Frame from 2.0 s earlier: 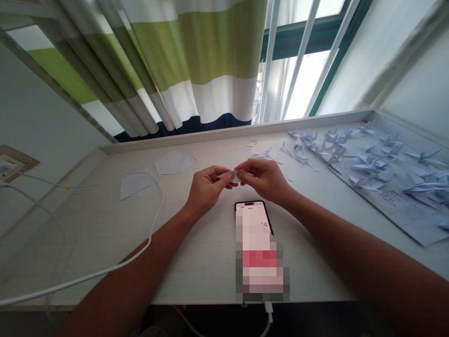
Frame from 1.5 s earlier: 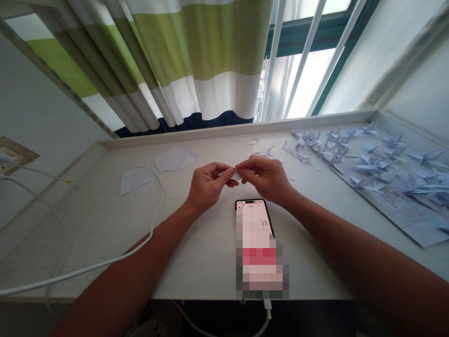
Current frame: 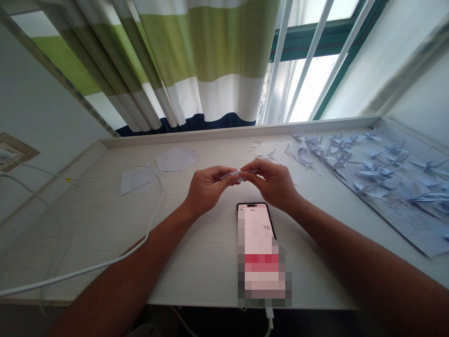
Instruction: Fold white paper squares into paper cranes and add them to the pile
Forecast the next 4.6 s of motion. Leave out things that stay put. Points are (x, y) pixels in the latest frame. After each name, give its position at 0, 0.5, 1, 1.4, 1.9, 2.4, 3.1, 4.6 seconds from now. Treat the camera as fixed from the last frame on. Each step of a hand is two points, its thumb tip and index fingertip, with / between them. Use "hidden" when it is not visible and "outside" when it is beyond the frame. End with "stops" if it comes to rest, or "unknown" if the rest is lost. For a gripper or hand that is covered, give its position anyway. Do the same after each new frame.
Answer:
folded white paper crane: (238, 176) (238, 176) (238, 178) (238, 178) (239, 176) (240, 177) (237, 173) (239, 165)
right hand: (237, 174)/(241, 174) (238, 172)/(241, 173) (239, 172)/(240, 176) (238, 174)/(239, 178) (240, 176)/(239, 172) (240, 178)/(243, 176) (241, 179)/(234, 179) (237, 175)/(250, 158)

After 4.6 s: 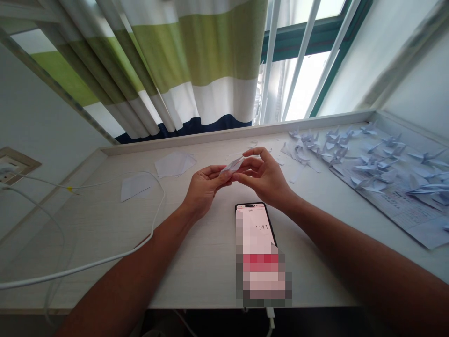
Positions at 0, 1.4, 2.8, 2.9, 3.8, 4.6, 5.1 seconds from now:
left hand: (234, 172)/(229, 168) (235, 175)/(234, 174) (234, 182)/(234, 172) (234, 181)/(236, 175) (238, 183)/(235, 175) (241, 181)/(235, 176) (236, 174)/(233, 172)
right hand: (231, 177)/(244, 159) (237, 171)/(244, 159) (232, 176)/(240, 163) (233, 176)/(241, 162) (232, 179)/(239, 162) (232, 173)/(240, 163) (233, 169)/(234, 171)

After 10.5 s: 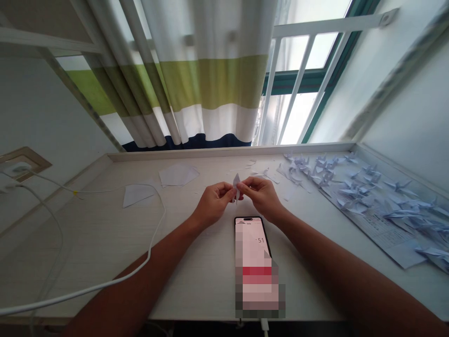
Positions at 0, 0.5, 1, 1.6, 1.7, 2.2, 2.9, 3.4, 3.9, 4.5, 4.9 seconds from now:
right hand: (237, 184)/(239, 190) (234, 186)/(233, 187) (235, 187)/(234, 188) (233, 193)/(228, 192) (233, 194)/(227, 193) (243, 192)/(235, 196) (236, 185)/(238, 185) (239, 187)/(238, 188) (236, 186)/(238, 185) (235, 189)/(237, 186) (235, 187)/(233, 195)

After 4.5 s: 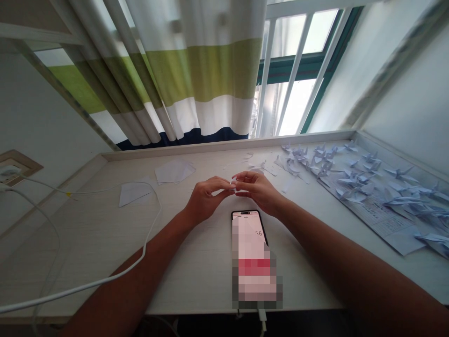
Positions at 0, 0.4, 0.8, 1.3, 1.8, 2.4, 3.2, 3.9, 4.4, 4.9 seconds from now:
folded white paper crane: (233, 184) (231, 188) (232, 183) (227, 177) (228, 179) (231, 181) (233, 182) (227, 183) (230, 176) (229, 175)
left hand: (235, 192)/(239, 188) (234, 191)/(235, 189) (233, 187)/(234, 178) (231, 180)/(225, 179) (227, 176)/(227, 175) (234, 183)/(230, 180) (237, 188)/(231, 179) (229, 179)/(227, 178) (228, 177)/(227, 175) (227, 174)/(224, 175)
right hand: (231, 183)/(233, 180) (230, 181)/(229, 190) (234, 178)/(232, 184) (228, 181)/(232, 179) (229, 183)/(233, 178) (230, 185)/(229, 182) (236, 183)/(228, 180) (230, 187)/(222, 180) (234, 178)/(232, 169) (234, 179)/(235, 172)

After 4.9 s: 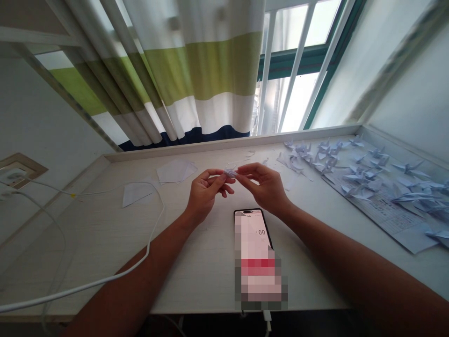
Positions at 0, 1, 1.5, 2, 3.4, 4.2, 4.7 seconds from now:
left hand: (228, 173)/(226, 174) (233, 179)/(233, 180) (229, 173)/(227, 181) (231, 173)/(225, 177) (229, 183)/(232, 181) (233, 179)/(229, 171) (233, 178)/(235, 177)
right hand: (235, 178)/(237, 170) (234, 180)/(235, 176) (240, 170)/(239, 164) (231, 180)/(227, 175) (231, 179)/(230, 178) (231, 177)/(235, 169) (232, 177)/(233, 175)

